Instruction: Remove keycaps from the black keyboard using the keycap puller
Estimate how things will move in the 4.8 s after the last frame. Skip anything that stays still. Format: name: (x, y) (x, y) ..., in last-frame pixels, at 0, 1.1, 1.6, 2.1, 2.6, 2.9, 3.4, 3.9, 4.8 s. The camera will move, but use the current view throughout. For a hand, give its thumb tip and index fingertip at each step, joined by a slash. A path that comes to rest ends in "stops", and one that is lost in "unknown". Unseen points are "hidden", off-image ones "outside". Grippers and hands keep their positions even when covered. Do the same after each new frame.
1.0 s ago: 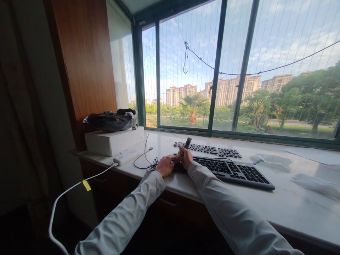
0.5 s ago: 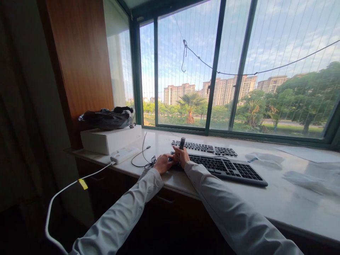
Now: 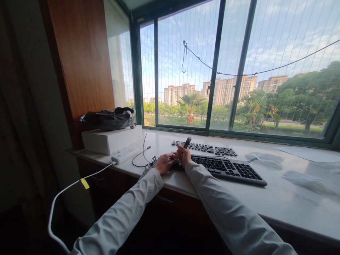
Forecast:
dark keycap puller: (187, 145) (174, 149) (199, 152) (205, 149) stops
black keycap: hidden (167, 156) (171, 154) (174, 140) hidden hidden hidden hidden hidden
left hand: (178, 160)/(177, 160) (172, 154)/(171, 152) (173, 154)/(172, 152) (177, 140)/(176, 139) (179, 144)/(179, 143) (177, 146)/(178, 146) (178, 146)/(178, 146) (177, 146)/(177, 144) (174, 158)/(176, 158)
right hand: (177, 143)/(183, 153) (171, 151)/(173, 155) (203, 154)/(204, 153) (210, 151)/(210, 152) (209, 154)/(209, 154) stops

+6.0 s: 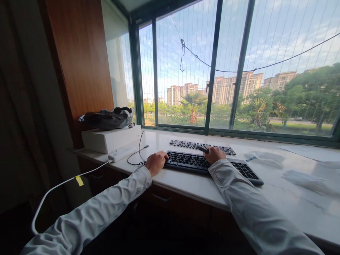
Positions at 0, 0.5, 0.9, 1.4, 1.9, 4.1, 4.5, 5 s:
dark keycap puller: (202, 149) (202, 149) (204, 149) (205, 146) (191, 140) (175, 143) (178, 144) (178, 143)
right hand: (205, 152)/(205, 152) (205, 152)/(204, 152) (204, 151)/(205, 152) (204, 149)/(206, 150) (184, 139)/(184, 143) (168, 141)/(170, 150) (170, 141)/(173, 150) unknown

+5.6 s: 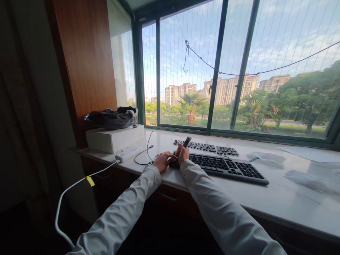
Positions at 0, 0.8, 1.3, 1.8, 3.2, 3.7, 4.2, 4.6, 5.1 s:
dark keycap puller: (186, 143) (179, 144) (173, 147) (190, 142) (178, 147) (175, 148) (173, 150) stops
right hand: (177, 142)/(181, 150) (172, 145)/(174, 152) (167, 149)/(172, 156) (182, 139)/(186, 148) (176, 150)/(180, 153) (173, 153)/(175, 154) stops

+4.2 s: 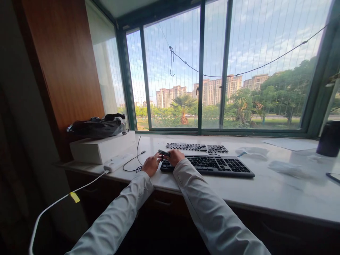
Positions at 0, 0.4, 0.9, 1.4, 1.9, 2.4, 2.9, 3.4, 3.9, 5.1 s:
dark keycap puller: (165, 154) (164, 154) (164, 154) (164, 154) (165, 153) (169, 150) (175, 146) (173, 147) (182, 142) (183, 151)
black keycap: (162, 157) (161, 158) (161, 158) (161, 158) (162, 158) (160, 155) (165, 146) (168, 145) stops
left hand: (162, 158)/(163, 157) (161, 158)/(163, 157) (161, 158)/(162, 156) (160, 158)/(163, 155) (161, 158)/(163, 155) (162, 158)/(164, 154) (165, 147)/(166, 146) (168, 144)/(168, 144) (171, 144)/(173, 144) (168, 146)/(170, 144)
right hand: (164, 157)/(166, 158) (164, 158)/(166, 159) (163, 159)/(167, 159) (163, 157)/(166, 158) (164, 157)/(166, 158) (170, 155)/(172, 155) (179, 153)/(179, 152) (178, 151)/(178, 151) (180, 146)/(183, 147) (184, 157)/(188, 155)

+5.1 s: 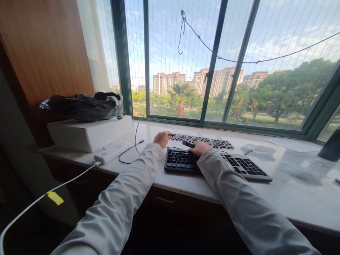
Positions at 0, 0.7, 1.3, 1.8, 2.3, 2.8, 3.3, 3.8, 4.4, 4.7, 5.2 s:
dark keycap puller: (189, 145) (183, 141) (185, 140) (191, 136) (191, 133) stops
black keycap: (172, 135) (171, 136) (173, 136) (175, 137) (182, 139) stops
left hand: (172, 137)/(173, 135) (172, 138)/(173, 136) (172, 138)/(174, 136) (177, 136)/(178, 136) (182, 139)/(183, 138) (183, 140)/(184, 139) stops
right hand: (189, 151)/(193, 149) (183, 151)/(188, 143) (184, 148)/(188, 144) (188, 143)/(188, 145) (185, 140)/(185, 141) stops

